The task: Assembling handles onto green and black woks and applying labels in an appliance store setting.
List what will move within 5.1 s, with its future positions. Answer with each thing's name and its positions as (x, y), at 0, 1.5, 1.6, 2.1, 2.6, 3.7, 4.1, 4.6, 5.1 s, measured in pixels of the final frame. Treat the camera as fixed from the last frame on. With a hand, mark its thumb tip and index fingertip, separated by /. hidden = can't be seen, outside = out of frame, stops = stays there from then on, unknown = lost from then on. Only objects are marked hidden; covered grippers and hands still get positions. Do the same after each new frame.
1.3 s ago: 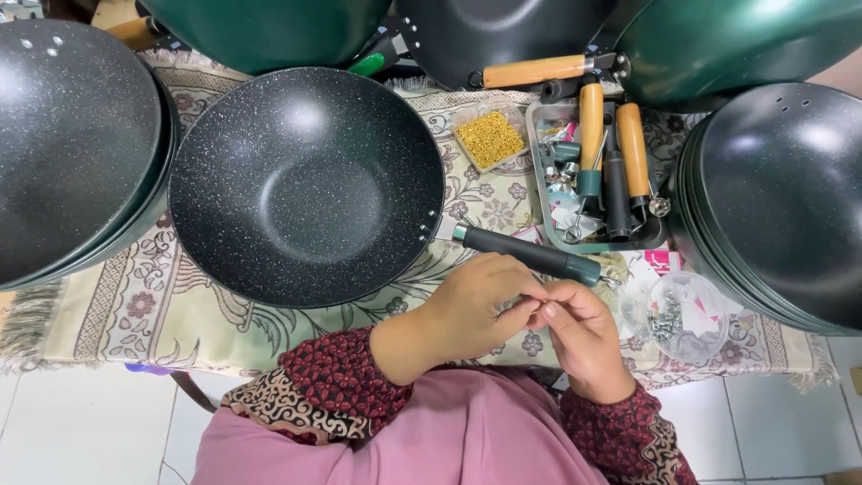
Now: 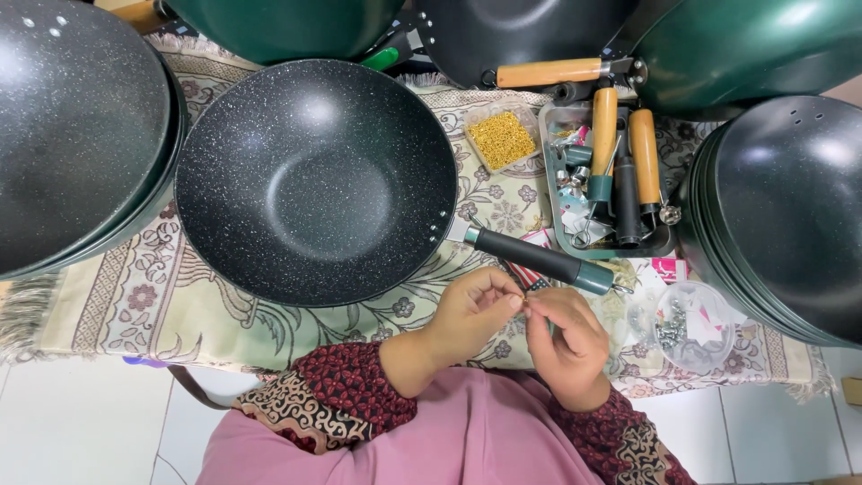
pink and white label tag: (536, 240) (536, 240) (536, 240) (536, 240) (536, 240) (545, 249) (529, 294) (530, 304) (515, 295)
small gold safety pin: (525, 303) (499, 344) (497, 346) (501, 345) (527, 336) (544, 314) (542, 316) stops
left hand: (519, 299)/(518, 300) (494, 347)/(496, 346) (491, 346)/(492, 348) (499, 349)/(499, 349) (522, 336)/(527, 335) (546, 253)/(543, 238) (521, 280)/(518, 273) (515, 293)/(516, 291) (504, 296)/(500, 301)
right hand: (531, 306)/(528, 303) (507, 347)/(508, 342) (503, 351)/(504, 344) (509, 351)/(511, 340) (524, 336)/(524, 328) (549, 315)/(547, 314) stops

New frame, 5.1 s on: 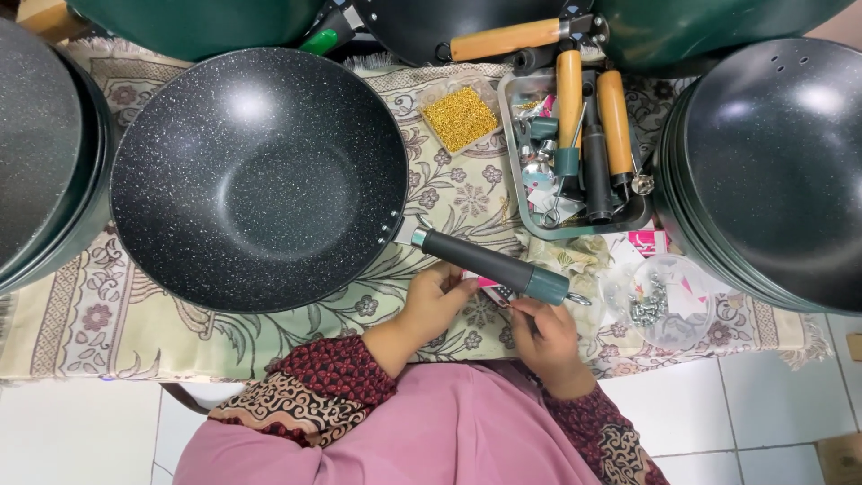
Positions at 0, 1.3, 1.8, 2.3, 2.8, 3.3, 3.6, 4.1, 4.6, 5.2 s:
pink and white label tag: (483, 283) (487, 331) (450, 302) (438, 315) (438, 318) (430, 319) (432, 320) (436, 326) stops
small gold safety pin: (508, 307) hidden (501, 331) (460, 312) (456, 305) (446, 306) stops
left hand: (473, 285)/(469, 289) (465, 327)/(467, 323) (464, 314)/(476, 303) (443, 333)/(459, 287) (442, 322)/(457, 294) (443, 324)/(457, 289) (443, 323)/(457, 289) (432, 305)/(457, 289) (451, 311)/(458, 298) (453, 309)/(457, 304)
right hand: (515, 306)/(514, 304) (528, 300)/(527, 301) (511, 335)/(508, 329) (468, 316)/(464, 312) (464, 307)/(461, 307) (448, 306)/(447, 305) (447, 307)/(446, 301) (449, 307)/(451, 302) (444, 310)/(446, 305) (441, 313)/(444, 308)

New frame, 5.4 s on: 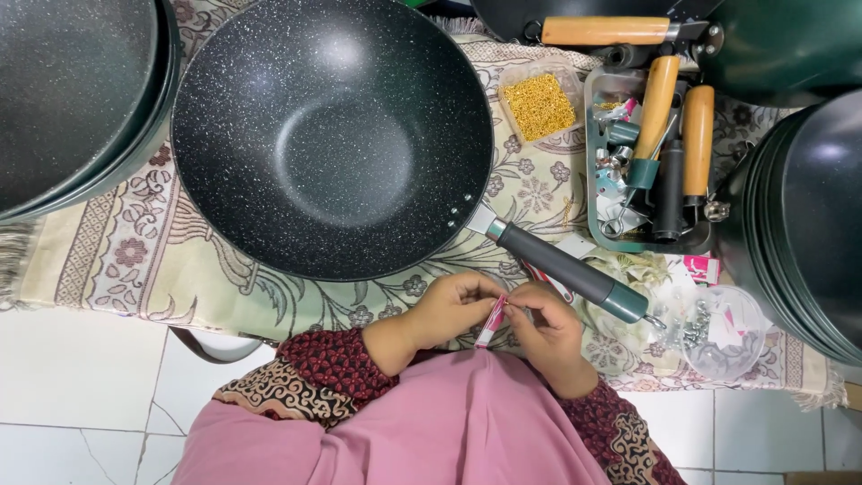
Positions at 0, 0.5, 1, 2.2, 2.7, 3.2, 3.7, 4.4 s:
left hand: (498, 299)/(509, 289) (499, 302)/(503, 298) (493, 307)/(497, 304) (490, 305)/(495, 306) (494, 305)/(499, 300) (495, 311)/(504, 308) (496, 309)/(508, 313) (499, 309)/(511, 313)

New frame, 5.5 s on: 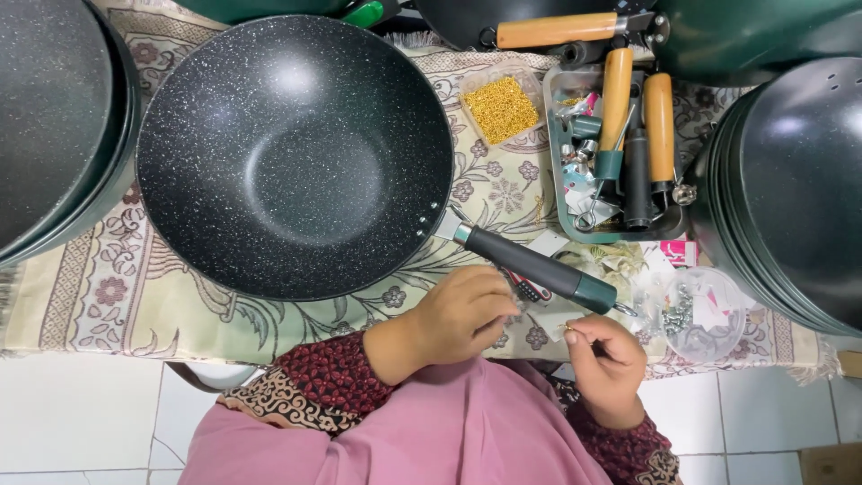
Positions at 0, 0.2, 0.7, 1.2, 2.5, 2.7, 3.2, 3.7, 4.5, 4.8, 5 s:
black speckled wok with handle: (296, 158) (296, 158) (294, 166) (298, 170) (301, 176) stops
pink and white label tag: (555, 327) (566, 325) (614, 312) (612, 290) (592, 284) (594, 284) (631, 287) (619, 292) (621, 308) hidden hidden
small gold safety pin: (564, 326) (576, 321) (630, 312) (628, 282) (625, 271) (627, 274) (649, 285) (648, 295) (652, 301) (658, 299) (653, 293)
left hand: (506, 310)/(514, 311) (525, 309)/(542, 308) (537, 283)/(551, 286) (620, 276)/(635, 275) (640, 263)/(629, 267) (636, 262)/(627, 265) (628, 259)/(629, 265) (635, 266)/(640, 296) (654, 287)/(657, 290) (655, 285)/(664, 286) (647, 285)/(644, 290)
right hand: (572, 333)/(570, 331) (584, 327)/(584, 325) (637, 319)/(638, 316) (631, 287)/(631, 286) (630, 283)/(625, 277) (632, 285)/(626, 274) (651, 301)/(655, 291) (646, 316)/(640, 302) (644, 310)/(651, 301) (658, 306)/(658, 298) (656, 299)/(658, 292)

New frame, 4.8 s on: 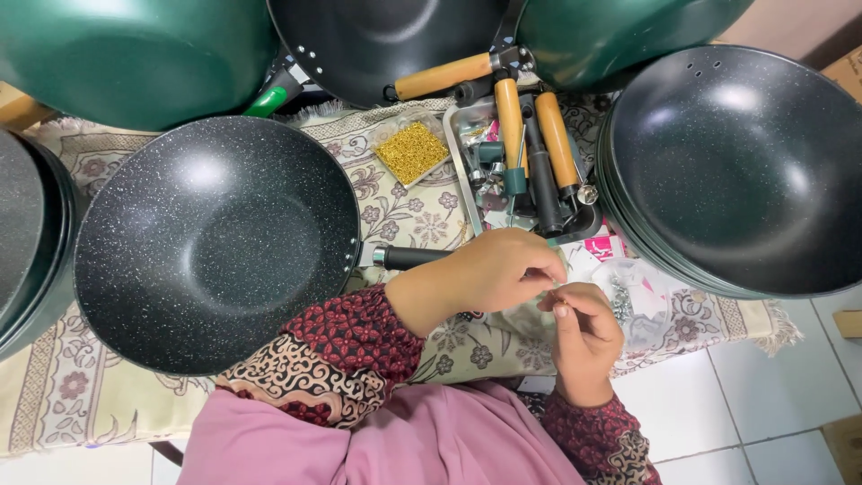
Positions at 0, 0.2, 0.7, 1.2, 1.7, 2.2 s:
left hand: (549, 281)/(560, 281) (543, 283)/(542, 288) (536, 275)/(551, 289) stops
right hand: (560, 300)/(558, 293) (559, 294)/(559, 288) (556, 292)/(554, 288) (545, 294)/(547, 291) stops

